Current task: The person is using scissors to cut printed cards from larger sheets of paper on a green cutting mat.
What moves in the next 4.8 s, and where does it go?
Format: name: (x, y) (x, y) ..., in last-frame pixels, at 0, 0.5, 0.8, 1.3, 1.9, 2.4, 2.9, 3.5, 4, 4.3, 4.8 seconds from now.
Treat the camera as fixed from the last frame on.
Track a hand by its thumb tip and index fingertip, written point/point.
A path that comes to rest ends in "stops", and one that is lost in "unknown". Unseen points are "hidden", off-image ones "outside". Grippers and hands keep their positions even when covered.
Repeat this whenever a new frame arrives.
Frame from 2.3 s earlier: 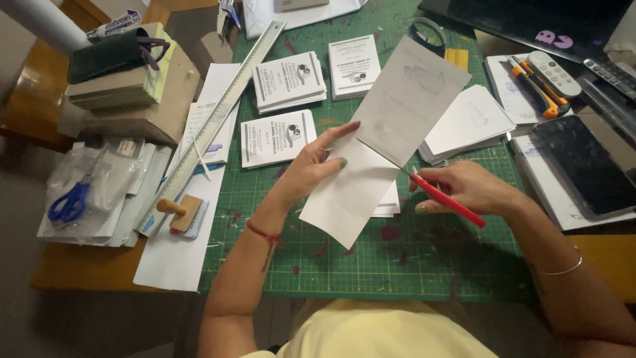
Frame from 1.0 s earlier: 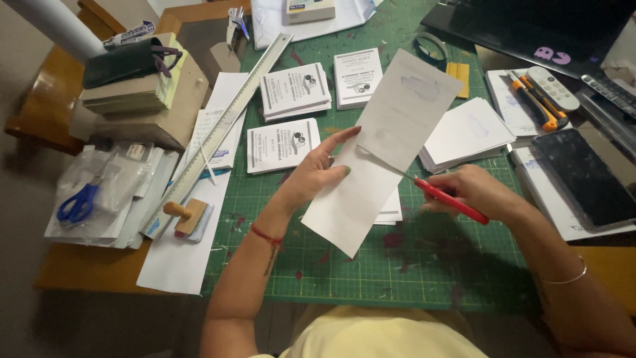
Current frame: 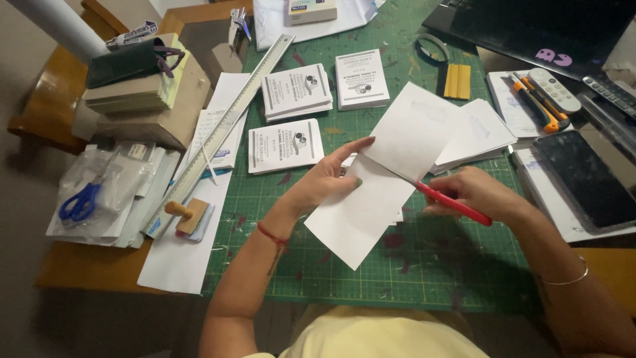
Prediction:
red-handled scissors: (425, 189) (439, 184) (487, 142) (468, 152) (456, 151) (435, 162) (586, 121) (588, 121) (583, 118) (566, 122) (520, 130)
folded printed paper sheet: (385, 174) (358, 178) (395, 183) (407, 175) (404, 180) (400, 177) (451, 109) (479, 131) (470, 129) stops
folded printed paper sheet: (397, 215) (397, 215) (397, 215) (397, 215) (397, 215) (397, 215) (397, 215) (397, 215) (397, 215) (397, 215) (371, 188)
left hand: (356, 189)/(370, 140) (346, 168)/(350, 117) (366, 192)/(386, 152) (355, 166)/(341, 113) (376, 173)/(376, 149) (383, 184)/(390, 164) (415, 96)/(429, 84) (464, 112)/(466, 89) (483, 331)/(561, 296) (442, 307)/(492, 247) (374, 216)/(378, 167)
right hand: (428, 209)/(427, 205) (435, 197)/(433, 185) (470, 141)/(451, 148) (441, 178)/(450, 167) (428, 169)/(430, 169) (417, 176)/(421, 174) (541, 116)/(547, 111) (540, 120)/(542, 115) (538, 113)/(543, 111) (521, 123)/(521, 118) (482, 140)/(482, 133)

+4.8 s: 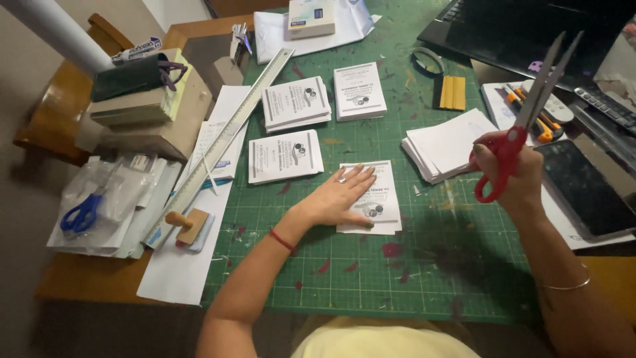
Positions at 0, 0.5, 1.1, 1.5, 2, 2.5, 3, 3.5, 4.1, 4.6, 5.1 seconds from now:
red-handled scissors: (514, 140) (471, 163) (433, 190) (426, 193) (488, 169) (441, 195) (425, 201) (425, 203) (424, 201) stops
folded printed paper sheet: (370, 197) (391, 174) (378, 172) (361, 195) (383, 188) (349, 131) (383, 166) (384, 169) (382, 168) (379, 167) (380, 173)
left hand: (373, 225)/(376, 177) (361, 169)/(358, 150) (370, 179)/(364, 146) (361, 191)/(371, 150) (338, 175)/(358, 177) (313, 148)/(326, 120) (333, 175)/(354, 143) (335, 178)/(355, 146) (335, 178)/(355, 147) (334, 178)/(353, 147) (340, 180)/(358, 137)
right hand: (477, 150)/(477, 143) (433, 179)/(445, 145) (417, 203)/(420, 189) (417, 211)/(416, 196) (456, 189)/(458, 157) (426, 209)/(426, 196) (416, 224)/(426, 215) (415, 226)/(424, 218) (418, 221)/(422, 215) (423, 216)/(421, 212) (428, 216)/(424, 213)

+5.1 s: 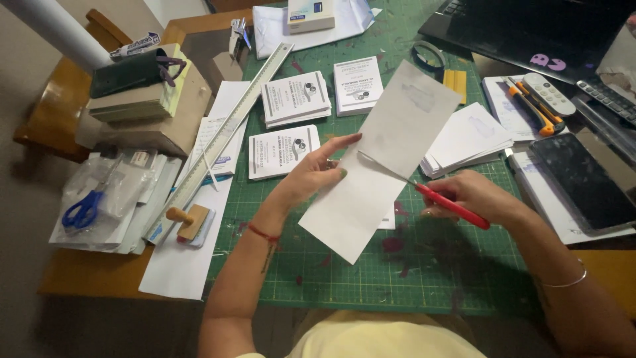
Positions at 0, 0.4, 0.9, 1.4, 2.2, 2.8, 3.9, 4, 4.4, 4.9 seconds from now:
red-handled scissors: (425, 191) (425, 192) (435, 196) (486, 146) (451, 158) (466, 153) (591, 128) (593, 127) (568, 129) (537, 134)
folded printed paper sheet: (381, 167) (385, 173) (359, 182) (401, 184) (404, 181) (409, 167) (463, 130) stops
folded printed paper sheet: (389, 220) (389, 220) (389, 220) (389, 220) (389, 220) (389, 220) (389, 220) (389, 220) (389, 220) (366, 194)
left hand: (341, 174)/(359, 131) (349, 182)/(367, 139) (346, 169)/(353, 127) (367, 193)/(390, 164) (373, 174)/(353, 127) (383, 181)/(382, 155) (442, 121)/(440, 93) (465, 138)/(458, 113) (471, 357)/(553, 345) (377, 225)/(378, 173)
right hand: (429, 210)/(426, 207) (426, 212)/(424, 209) (432, 213)/(428, 198) (473, 154)/(451, 120) (420, 178)/(419, 164) (428, 164)/(432, 165) (543, 123)/(547, 116) (544, 121)/(548, 117) (519, 125)/(523, 120) (495, 137)/(498, 128)

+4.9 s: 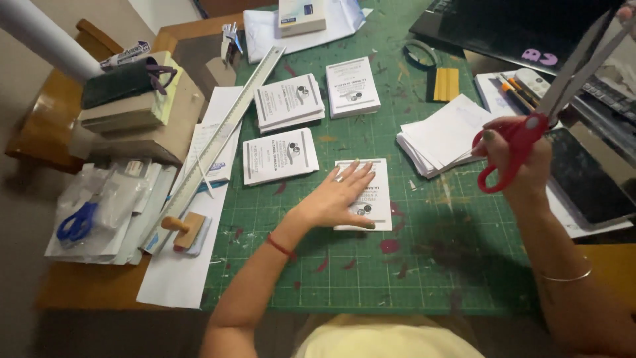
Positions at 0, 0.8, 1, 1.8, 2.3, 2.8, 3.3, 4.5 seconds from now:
red-handled scissors: (530, 129) (460, 153) (447, 154) (436, 159) (431, 166) (446, 161) (430, 189) (444, 181)
folded printed paper sheet: (363, 195) (362, 196) (347, 152) (347, 150) (343, 147) (376, 170) (386, 188) (334, 148)
left hand: (374, 225)/(374, 173) (364, 191)/(367, 167) (370, 181)/(374, 164) (360, 172)/(352, 150) (352, 165)/(353, 151) (337, 155)/(343, 136) (348, 155)/(324, 120) (315, 143)/(314, 116)
right hand: (488, 134)/(491, 125) (433, 167)/(433, 157) (424, 168)/(418, 164) (416, 175)/(411, 173) (414, 183)/(408, 177) (417, 176)/(417, 158) (411, 201)/(411, 183) (432, 197)/(423, 181)

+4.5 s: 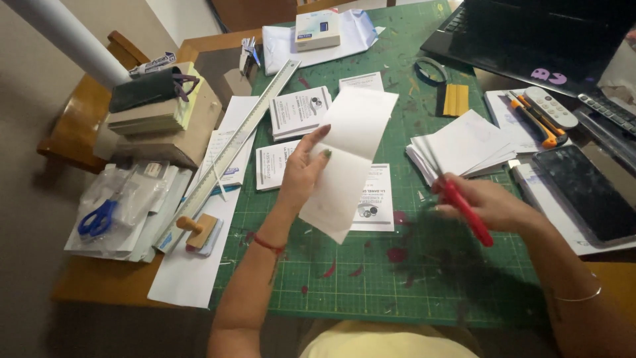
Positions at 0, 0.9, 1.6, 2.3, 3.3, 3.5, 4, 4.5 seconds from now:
red-handled scissors: (453, 194) (429, 213) (429, 211) stops
folded printed paper sheet: (346, 157) (384, 180) (384, 179) (381, 180) (381, 188) (380, 191) (364, 216) (362, 221)
white paper card: hidden hidden hidden hidden hidden hidden (402, 143) (393, 159)
left hand: (328, 152)/(329, 126) (356, 194)/(364, 147) (358, 195)/(366, 148) (358, 194)/(366, 147) (366, 201)/(372, 149) (365, 202)/(372, 151) (365, 202)/(369, 148) (369, 207)/(373, 154)
right hand: (441, 209)/(432, 193) (417, 234)/(424, 225) (419, 230)/(423, 224) (426, 225)/(429, 225) (430, 222)/(428, 221) (432, 220)/(431, 220) (430, 223)/(430, 222) (427, 224)/(429, 223)

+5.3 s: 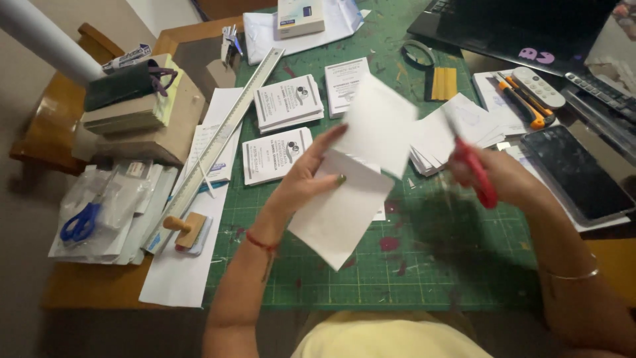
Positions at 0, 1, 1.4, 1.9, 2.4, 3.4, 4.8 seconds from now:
red-handled scissors: (469, 159) (511, 114) (471, 125) (437, 185) (503, 119) (501, 115) (434, 191)
folded printed paper sheet: (341, 211) (347, 221) (359, 210) (377, 236) (426, 139) (449, 130) (449, 130)
white paper card: (380, 124) (438, 142) (445, 145) (445, 145) (445, 145) hidden hidden
folded printed paper sheet: (380, 213) (380, 213) (380, 213) (380, 213) (380, 213) (355, 186) (378, 187)
left hand: (342, 181)/(342, 128) (347, 188)/(371, 163) (354, 178)/(371, 163) (381, 208)/(390, 204) (364, 194)/(363, 150) (352, 209)/(360, 177) (359, 177)/(358, 165)
right hand: (456, 164)/(450, 167) (483, 127)/(497, 108) (485, 141)/(491, 120) (419, 198)/(414, 186) (480, 130)/(487, 111) (501, 138)/(518, 103) (417, 195)/(410, 181)

